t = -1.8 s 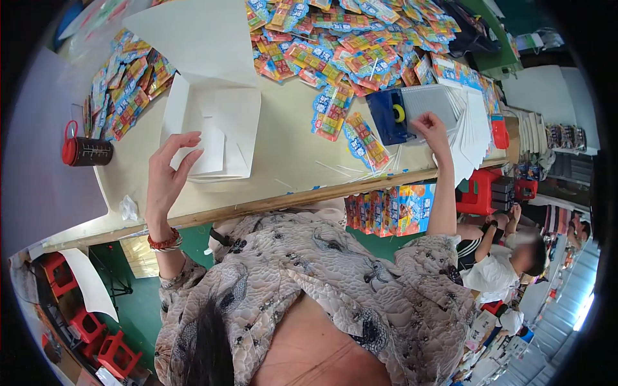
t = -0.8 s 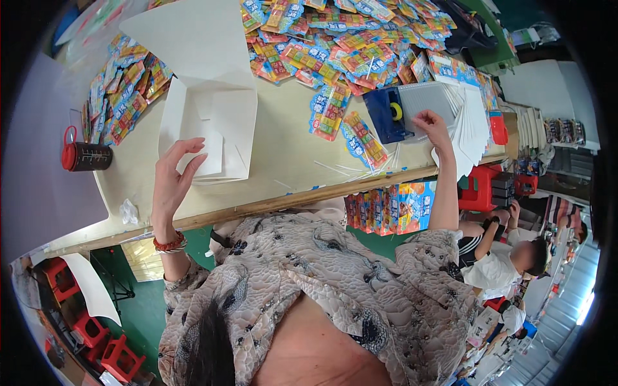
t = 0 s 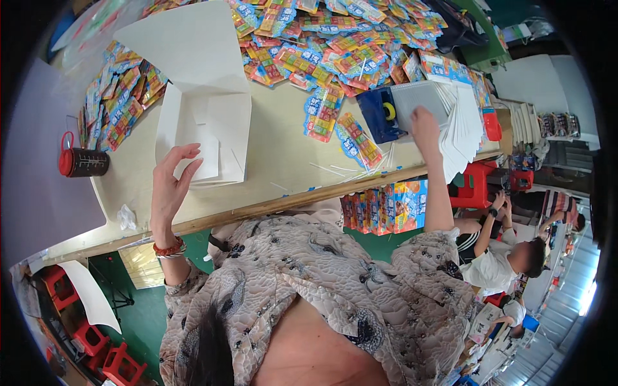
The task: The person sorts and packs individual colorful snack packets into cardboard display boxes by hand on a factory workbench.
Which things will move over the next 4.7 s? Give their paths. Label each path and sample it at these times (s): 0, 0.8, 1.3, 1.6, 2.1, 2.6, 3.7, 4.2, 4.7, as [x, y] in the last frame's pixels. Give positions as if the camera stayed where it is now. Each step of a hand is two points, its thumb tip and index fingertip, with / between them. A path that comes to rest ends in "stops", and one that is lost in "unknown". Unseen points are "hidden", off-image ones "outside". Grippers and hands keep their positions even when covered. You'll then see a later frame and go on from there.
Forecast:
white cardboard display box: [205, 132] [195, 136] [195, 136] [214, 122] [173, 142] [148, 152] stops
clear ribbed plastic tray: [420, 106] [303, 124] [212, 129] [227, 123] [180, 146] [154, 153] stops
left hand: [198, 161]/[198, 145] [247, 134]/[195, 68] [183, 143]/[168, 117] [220, 144]/[208, 116] [202, 171]/[209, 158] [205, 131]/[202, 113] [215, 36]/[193, 54] [231, 33]/[187, 42] [235, 64]/[202, 66]
right hand: [412, 113]/[415, 112] [370, 50]/[369, 57] [225, 66]/[223, 61] [236, 75]/[233, 71] [287, 64]/[290, 52] [322, 30]/[323, 28] [285, 15]/outside [272, 7]/outside [283, 47]/[266, 30]

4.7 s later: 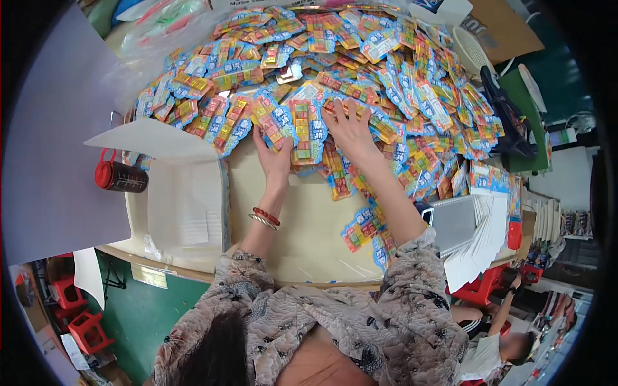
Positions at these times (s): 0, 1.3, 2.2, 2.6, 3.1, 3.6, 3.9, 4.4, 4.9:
stack of colorful snack packets: hidden [335, 122] [333, 121] [333, 130] [335, 136] [334, 133] [327, 131] [324, 134] [328, 149]
colorful snack packet: hidden [348, 100] [367, 104] [366, 114] [370, 129] hidden hidden hidden hidden
left hand: [290, 137]/[257, 125] [340, 161]/[318, 133] [336, 133]/[300, 118] [334, 142]/[300, 125] [331, 148]/[303, 131] [330, 145]/[303, 125] [318, 143]/[295, 128] [316, 149]/[291, 132] [314, 161]/[292, 144]
right hand: [339, 130]/[327, 108] [345, 119]/[368, 85] [360, 102]/[374, 95] [376, 102]/[374, 103] [367, 124]/[387, 111] [380, 127]/[343, 108] [362, 123]/[333, 116] [406, 125]/[394, 107] [337, 161]/[346, 149]

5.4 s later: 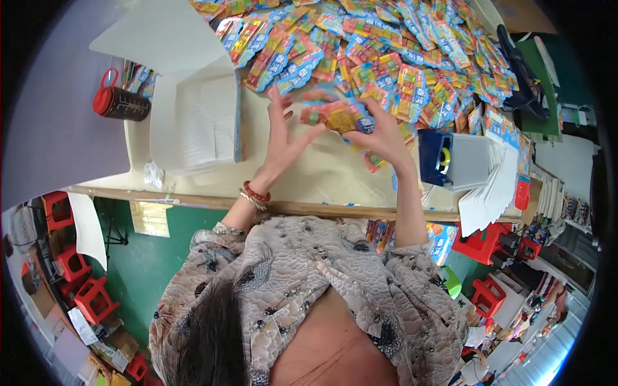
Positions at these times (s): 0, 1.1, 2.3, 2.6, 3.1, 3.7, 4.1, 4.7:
stack of colorful snack packets: [336, 114] [315, 141] [313, 143] [316, 145] [310, 147] stops
colorful snack packet: [297, 69] [297, 69] [297, 69] [297, 69] [334, 100] [344, 95] [330, 112] [311, 135]
left hand: [322, 130]/[272, 84] [304, 157]/[275, 107] [305, 151]/[283, 111] [307, 163]/[294, 121] [300, 161]/[290, 133] [301, 161]/[290, 131] [303, 162]/[277, 112] [302, 162]/[291, 130]
right hand: [348, 136]/[355, 103] [324, 155]/[346, 125] [342, 122]/[338, 118] [312, 82]/[312, 91] [357, 91]/[353, 81] [371, 96]/[357, 86] [343, 117]/[344, 113] [289, 73]/[297, 83]

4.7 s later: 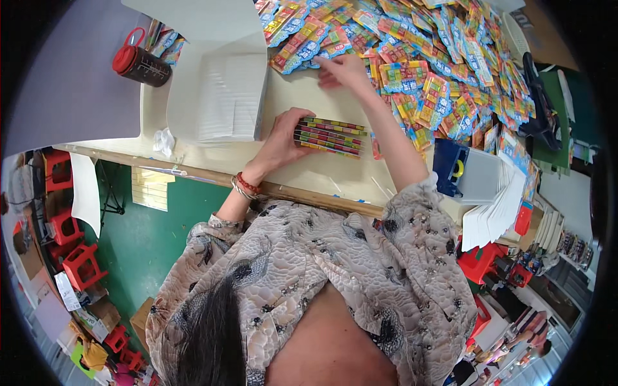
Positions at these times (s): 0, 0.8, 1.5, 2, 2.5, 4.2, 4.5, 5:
colorful snack packet: [300, 46] [396, 85] [345, 91] [337, 120] hidden hidden hidden hidden
colorful snack packet: hidden [299, 47] [299, 47] [304, 44] [336, 113] hidden hidden hidden
colorful snack packet: hidden hidden hidden hidden hidden [328, 61] [339, 73] [348, 97]
left hand: [318, 150]/[312, 117] [317, 150]/[310, 104] [318, 149]/[304, 104] [320, 150]/[316, 106] [325, 148]/[300, 90] [321, 154]/[312, 101] [321, 153]/[312, 103] [325, 161]/[316, 108]
right hand: [318, 61]/[323, 73] [410, 96]/[413, 87] [374, 92]/[365, 78] [311, 50]/[321, 58] [347, 98]/[342, 95] [333, 65]/[332, 48] [342, 85]/[346, 67] [366, 107]/[374, 84]

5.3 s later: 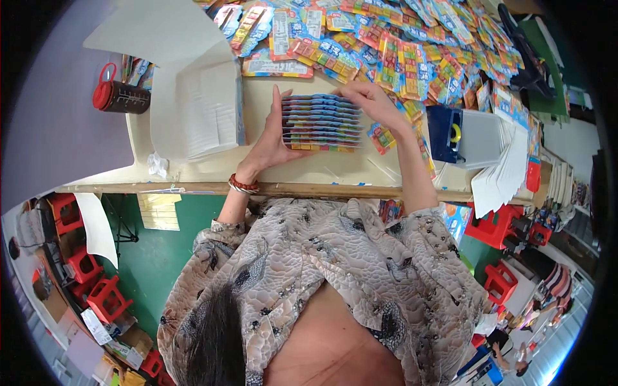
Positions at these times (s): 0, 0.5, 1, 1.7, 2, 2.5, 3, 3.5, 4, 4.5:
stack of colorful snack packets: [322, 124] [316, 129] [313, 131] [314, 132] [310, 130] [309, 133] [308, 151] [197, 106] [209, 126] [213, 122]
left hand: [314, 149]/[273, 85] [307, 159]/[265, 89] [304, 161]/[265, 92] [302, 166]/[266, 93] [302, 161]/[267, 97] [306, 162]/[283, 101] [291, 166]/[285, 116] [194, 139]/[171, 78] [206, 153]/[194, 101] [210, 149]/[195, 97]
right hand: [341, 99]/[337, 101] [372, 131]/[357, 97] [358, 126]/[348, 100] [351, 123]/[348, 106] [348, 122]/[347, 104] [333, 175]/[339, 101] [337, 164]/[350, 117] [234, 121]/[222, 63] [244, 140]/[233, 88] [247, 128]/[243, 128]

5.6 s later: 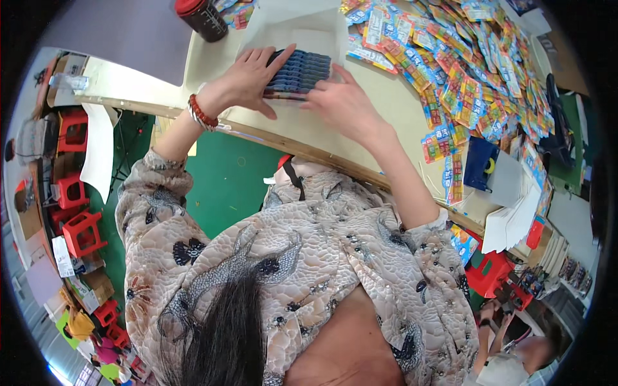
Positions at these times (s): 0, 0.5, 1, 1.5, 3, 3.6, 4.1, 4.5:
white cardboard display box: [295, 56] [284, 61] [302, 25] [294, 31] stops
stack of colorful snack packets: [297, 75] [294, 87] [310, 50] [303, 50] stops
loose bunch of colorful snack packets: hidden hidden hidden hidden [430, 60] [420, 74] stops
left hand: [271, 112]/[294, 45] [271, 113]/[285, 54] [284, 75]/[294, 14] [394, 118]/[418, 69] [435, 56]/[427, 52] [413, 80]/[407, 71] [410, 81]/[398, 62] [409, 86]/[396, 65]
right hand: [310, 106]/[312, 102] [325, 82]/[329, 70] [351, 46]/[353, 36] [487, 75]/[517, 74] [424, 112]/[447, 65] [430, 92]/[446, 80] [449, 93]/[464, 91] [442, 92]/[450, 91]

